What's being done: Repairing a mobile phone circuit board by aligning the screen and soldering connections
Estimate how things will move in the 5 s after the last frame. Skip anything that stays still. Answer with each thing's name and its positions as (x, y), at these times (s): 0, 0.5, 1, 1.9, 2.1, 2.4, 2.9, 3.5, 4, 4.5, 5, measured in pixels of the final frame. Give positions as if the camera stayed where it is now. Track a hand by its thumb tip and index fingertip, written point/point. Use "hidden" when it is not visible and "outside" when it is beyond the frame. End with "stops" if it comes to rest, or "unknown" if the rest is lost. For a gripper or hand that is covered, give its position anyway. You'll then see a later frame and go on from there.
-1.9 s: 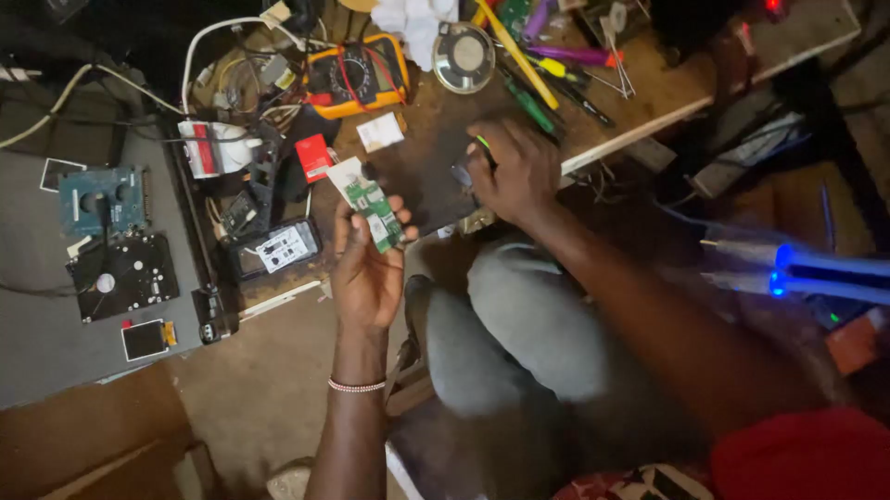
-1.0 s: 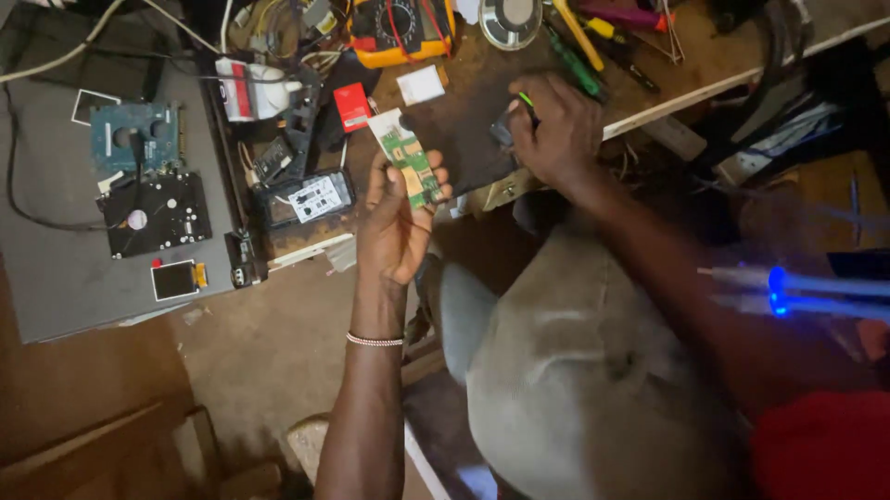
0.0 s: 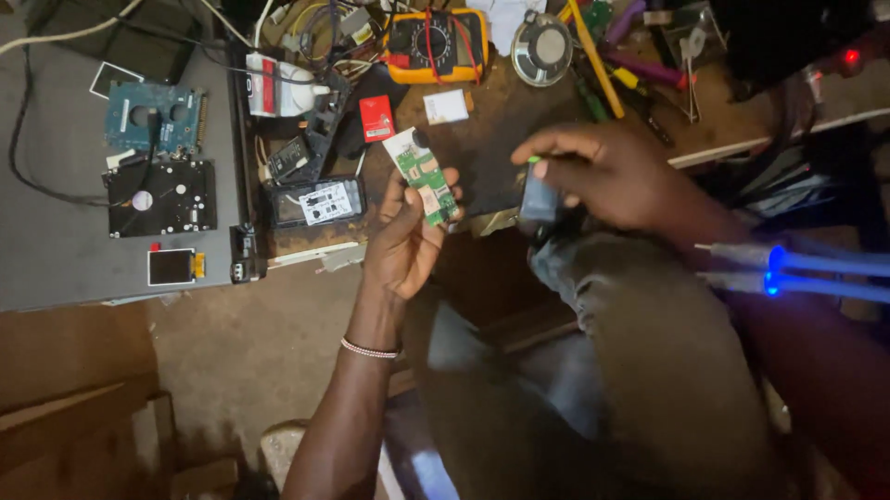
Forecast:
green phone circuit board with screen: (423, 178) (425, 178) (438, 186) (478, 223) (474, 214) (470, 213) (468, 212) (459, 210) (452, 195) stops
black phone battery with green stripe: (540, 192) (518, 167) (506, 174) (486, 186) (478, 190) (473, 191) (473, 197) (463, 195) (455, 197) stops
left hand: (414, 195)/(418, 162) (418, 193)/(418, 159) (431, 200)/(439, 161) (460, 220)/(485, 184) (457, 215)/(480, 184) (454, 218)/(480, 181) (449, 222)/(480, 191) (453, 223)/(474, 187) (438, 219)/(440, 239) (444, 219)/(443, 240) (444, 220)/(465, 191)
right hand: (536, 173)/(521, 156) (468, 169)/(476, 175) (476, 186)/(479, 199) (484, 186)/(467, 154) (476, 187)/(478, 172) (471, 192)/(476, 177) (469, 201)/(475, 183) (467, 206)/(481, 202) (472, 234)/(476, 204) (473, 244)/(475, 207) (465, 236)/(474, 207)

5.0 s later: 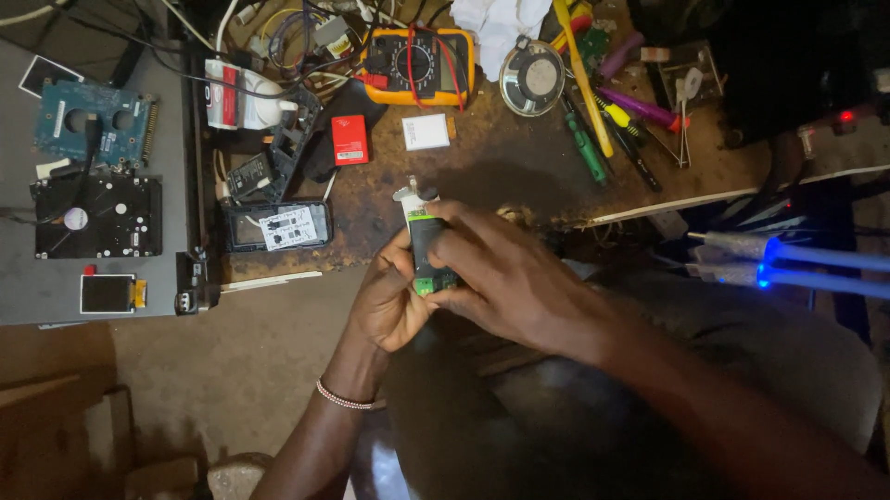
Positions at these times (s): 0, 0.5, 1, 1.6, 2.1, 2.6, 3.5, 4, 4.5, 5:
green phone circuit board with screen: (427, 246) (445, 202) (627, 50) (744, 10) (754, 12) (754, 7) outside outside (705, 31) (467, 202)
black phone battery with green stripe: (428, 247) hidden hidden hidden hidden hidden hidden hidden hidden (485, 173)
black metal tweezers: hidden hidden hidden hidden hidden hidden hidden hidden (495, 192) (387, 279)
green-handled screwdriver: (587, 150) (587, 150) (587, 150) (587, 150) (587, 150) (581, 145) (571, 138) (553, 145) stops
left hand: (412, 267)/(439, 230) (413, 237)/(460, 244) (450, 249)/(467, 246) (463, 258)/(475, 250) (642, 235)/(653, 212) (607, 180)/(612, 159) (615, 206)/(633, 183) (648, 205)/(671, 184) (486, 240)/(496, 182) (415, 278)/(392, 269)
right hand: (432, 291)/(443, 264) (472, 219)/(484, 204) (696, 51)/(654, 35) outside (857, 2)/outside outside outside outside (793, 66)/(760, 54) (538, 211)/(529, 188)

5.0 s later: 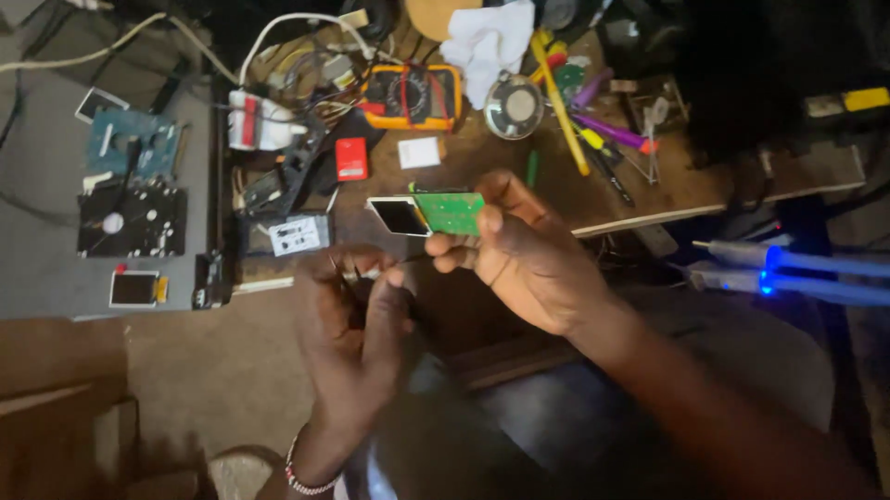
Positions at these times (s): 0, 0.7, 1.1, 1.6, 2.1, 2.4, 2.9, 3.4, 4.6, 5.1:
green phone circuit board with screen: (431, 214) (417, 221) (415, 225) (415, 226) (404, 244) stops
black phone battery with green stripe: (445, 190) (425, 200) (425, 203) (425, 203) (410, 222) stops
black metal tweezers: (364, 276) (370, 265) (379, 268) (389, 280) (391, 261) (389, 261) (391, 259) stops
left hand: (388, 276)/(369, 268) (378, 291)/(357, 253) (380, 293)/(364, 267) (394, 292)/(394, 266) (386, 286)/(384, 264) (382, 287)/(384, 266) (387, 282)/(386, 265) (388, 287)/(389, 267) (386, 287)/(391, 278) (390, 288)/(393, 277)
right hand: (486, 220)/(485, 203) (463, 234)/(468, 217) (461, 237)/(467, 223) (470, 242)/(468, 215) (461, 257)/(455, 229) (458, 258)/(453, 229) (457, 257)/(454, 230) (454, 258)/(452, 232) stops

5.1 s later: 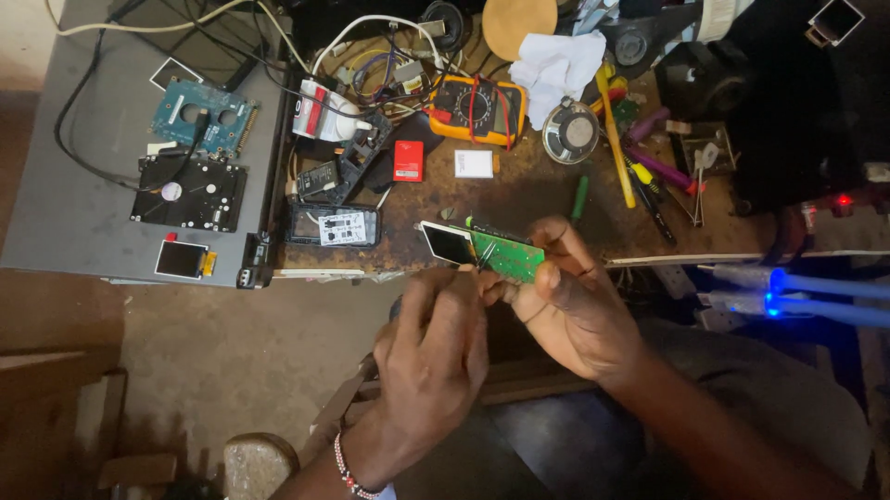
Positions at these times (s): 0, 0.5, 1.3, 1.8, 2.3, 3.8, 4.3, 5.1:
right hand: (543, 278)/(528, 242) (544, 276)/(527, 251) (546, 278)/(526, 246) (543, 281)/(524, 248) (542, 286)/(529, 252) (537, 293)/(531, 260) stops

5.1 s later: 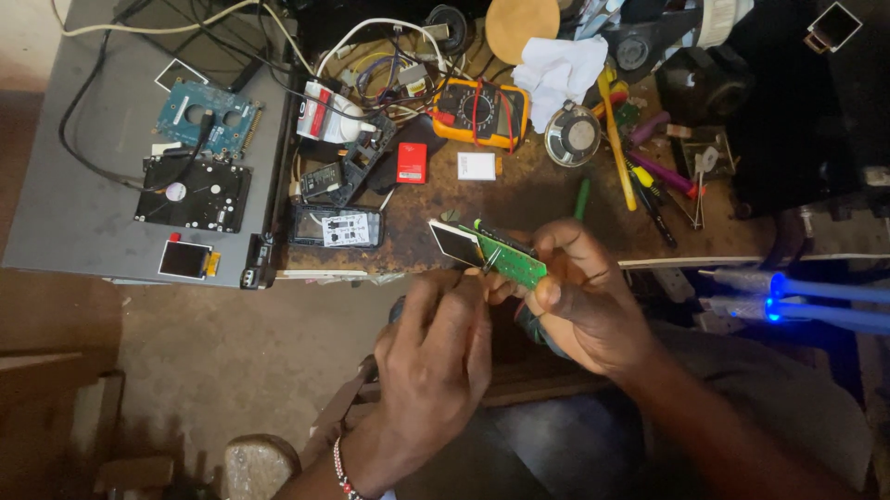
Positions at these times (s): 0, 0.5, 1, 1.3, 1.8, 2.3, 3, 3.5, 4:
green phone circuit board with screen: (491, 253) (491, 253) (490, 252) (491, 253) (490, 252) (491, 253) (478, 277) (487, 284) (483, 283)
black phone battery with green stripe: (505, 237) (505, 238) (504, 237) (505, 237) (504, 237) (505, 238) (494, 272) (504, 280) (501, 276)
black metal tweezers: (488, 264) (488, 264) (487, 264) (488, 264) (488, 263) (488, 264) (446, 287) (450, 307) (449, 308)
left hand: (476, 302)/(481, 285) (476, 299)/(481, 281) (475, 297)/(482, 284) (477, 297)/(481, 282) (474, 299)/(480, 281) (475, 302)/(483, 282) (465, 271)/(476, 297) (474, 290)/(494, 282) (472, 286)/(490, 285)
right hand: (544, 293)/(538, 259) (543, 293)/(538, 260) (542, 293)/(537, 258) (543, 293)/(537, 260) (543, 292)/(537, 259) (545, 287)/(539, 259) (483, 333)/(511, 294) (488, 351)/(517, 304) (485, 354)/(516, 300)

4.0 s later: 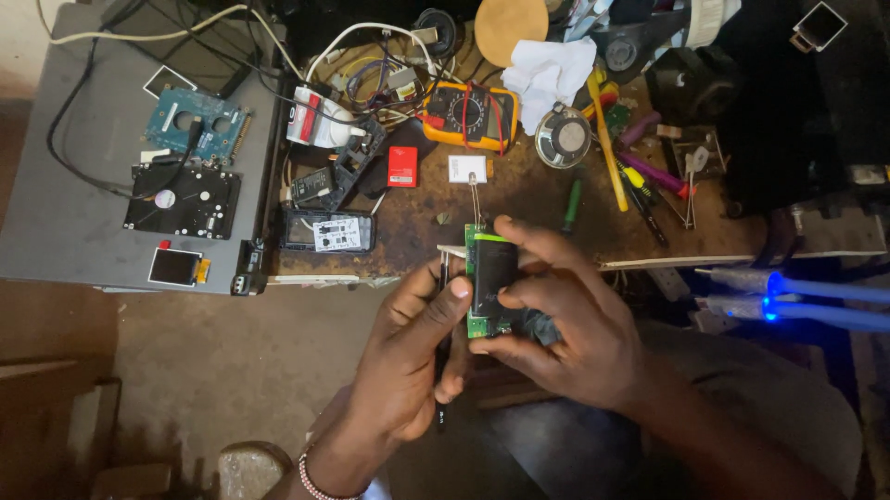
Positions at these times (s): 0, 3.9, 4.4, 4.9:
green phone circuit board with screen: (477, 281) (443, 476) (514, 302) (526, 282)
black phone battery with green stripe: (494, 274) (488, 481) (513, 358) (533, 260)
black metal tweezers: (444, 306) (255, 321) (352, 321) (493, 313)
left hand: (465, 283)/(483, 283) (276, 334)/(311, 270) (361, 349)/(337, 320) (485, 346)/(480, 316)
right hand: (479, 351)/(509, 297) (622, 412)/(512, 425) (576, 341)/(560, 305) (596, 315)/(575, 274)

